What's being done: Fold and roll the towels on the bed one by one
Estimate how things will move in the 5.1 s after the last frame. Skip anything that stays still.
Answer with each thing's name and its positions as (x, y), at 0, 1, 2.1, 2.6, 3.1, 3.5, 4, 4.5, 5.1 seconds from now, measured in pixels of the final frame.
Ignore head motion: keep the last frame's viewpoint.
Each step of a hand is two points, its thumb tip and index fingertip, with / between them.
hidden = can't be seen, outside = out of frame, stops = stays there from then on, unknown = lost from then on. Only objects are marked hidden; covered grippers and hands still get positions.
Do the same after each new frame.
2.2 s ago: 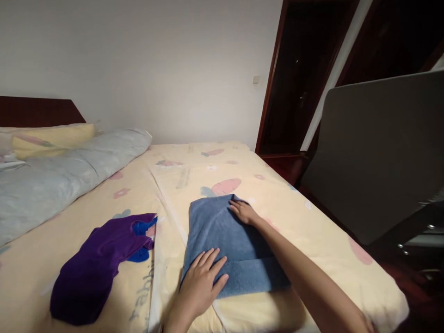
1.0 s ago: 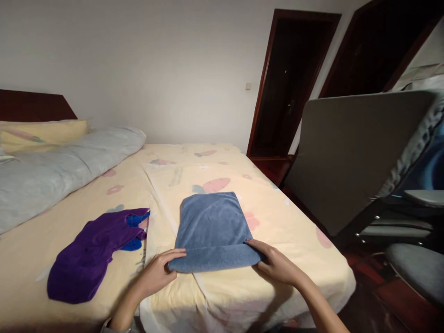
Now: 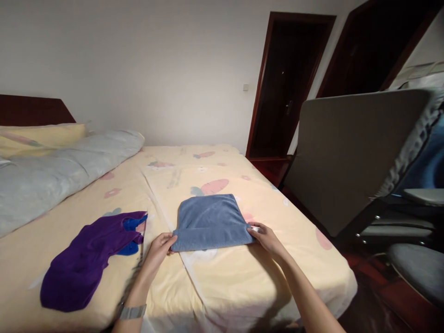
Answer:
grey-blue towel: (211, 224) (210, 236) (209, 224) (209, 227) (212, 246) (212, 245) (212, 246) (209, 234) (209, 233)
left hand: (178, 234)/(174, 237) (191, 278)/(199, 253) unknown
right hand: (248, 227)/(247, 224) (243, 275)/(228, 248) (245, 226)/(244, 225) (248, 226)/(252, 221) (256, 246)/(254, 238) (228, 256)/(224, 241) (250, 270)/(238, 242) (250, 230)/(245, 226) (238, 222)/(238, 217)

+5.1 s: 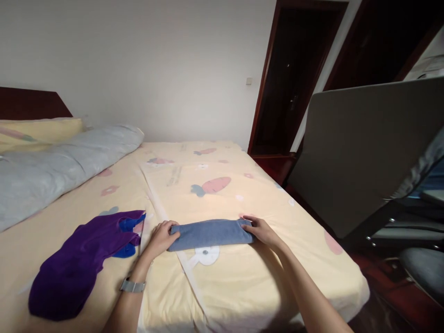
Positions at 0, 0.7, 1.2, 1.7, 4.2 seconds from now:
grey-blue towel: (210, 234) (217, 253) (221, 255) (223, 255) (229, 245)
left hand: (177, 232)/(180, 227) (174, 246)/(179, 242) (203, 259)/(206, 239) (202, 264)/(201, 238) (185, 240)/(186, 241)
right hand: (242, 224)/(241, 218) (253, 237)/(259, 241) (247, 239)/(248, 237) (247, 239)/(251, 234) (270, 234)/(270, 237)

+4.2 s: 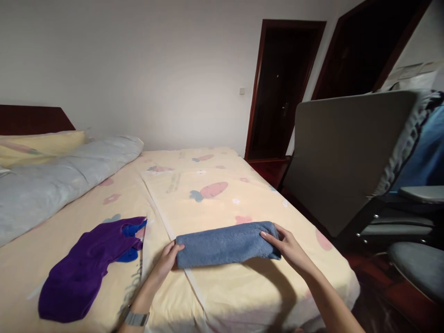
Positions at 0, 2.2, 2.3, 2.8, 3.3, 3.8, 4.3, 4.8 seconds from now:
grey-blue towel: (225, 245) hidden hidden hidden hidden hidden outside outside
purple towel: (83, 265) (73, 271) (73, 272) (80, 270) (91, 268) (191, 298) (199, 327) hidden
left hand: (185, 242)/(186, 244) (117, 248)/(118, 243) (117, 247)/(119, 246) (127, 238)/(118, 246) (163, 245)/(164, 257) (205, 258)/(199, 273) (211, 324)/(208, 331) outside

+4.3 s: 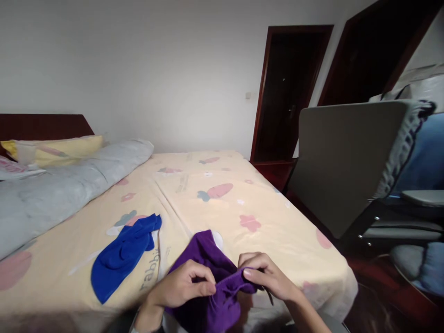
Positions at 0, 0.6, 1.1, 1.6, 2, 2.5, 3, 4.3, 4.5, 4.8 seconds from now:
purple towel: (212, 285) outside outside outside outside (228, 275) (233, 83) (220, 233) stops
left hand: (219, 292)/(216, 300) (213, 323)/outside (183, 305)/(193, 304) (118, 269)/(123, 256) (36, 293)/(68, 268) (123, 168)/(127, 175) (114, 11)/(149, 45) (182, 257)/(182, 259) (177, 268)/(177, 269) (182, 262)/(181, 263)
right hand: (241, 270)/(249, 289) (253, 332)/outside (304, 306)/(317, 326) (341, 281)/(318, 271) unknown

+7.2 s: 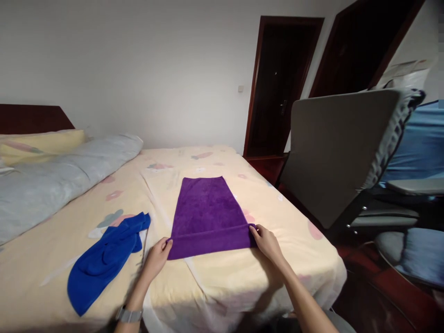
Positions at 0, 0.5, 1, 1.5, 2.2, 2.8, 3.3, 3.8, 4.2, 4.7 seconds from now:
purple towel: (209, 218) (210, 217) (209, 219) (209, 218) (209, 219) (210, 213) (208, 208) (208, 212) (210, 217) (210, 224)
right hand: (251, 225)/(251, 233) (254, 230)/(254, 231) (255, 234)/(256, 234) (255, 232)/(255, 227) (256, 243)/(248, 237) (253, 226)/(248, 225) (251, 221)/(249, 223) (261, 230)/(257, 233) (254, 221)/(251, 224) (251, 235)/(254, 236)

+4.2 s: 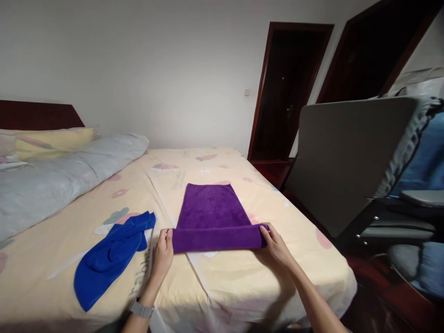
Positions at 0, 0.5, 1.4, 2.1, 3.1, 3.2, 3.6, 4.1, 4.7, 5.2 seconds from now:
purple towel: (215, 219) (215, 226) (214, 227) (214, 225) (213, 215) (212, 214) (214, 225) (216, 233) (217, 232) (214, 222)
left hand: (169, 231)/(173, 233) (176, 244)/(172, 249) (175, 243)/(172, 251) (178, 265)/(191, 249) (178, 231)/(177, 237) (178, 230)/(176, 234) (175, 240)/(173, 251) (175, 253)/(173, 259) (188, 269)/(199, 250) (180, 241)/(182, 238)
right hand: (261, 226)/(256, 228) (256, 240)/(259, 241) (257, 238)/(258, 233) (259, 259)/(245, 242) (252, 225)/(250, 222) (253, 224)/(251, 218) (262, 237)/(257, 235) (268, 253)/(259, 245) (258, 261)/(241, 241) (258, 234)/(253, 228)

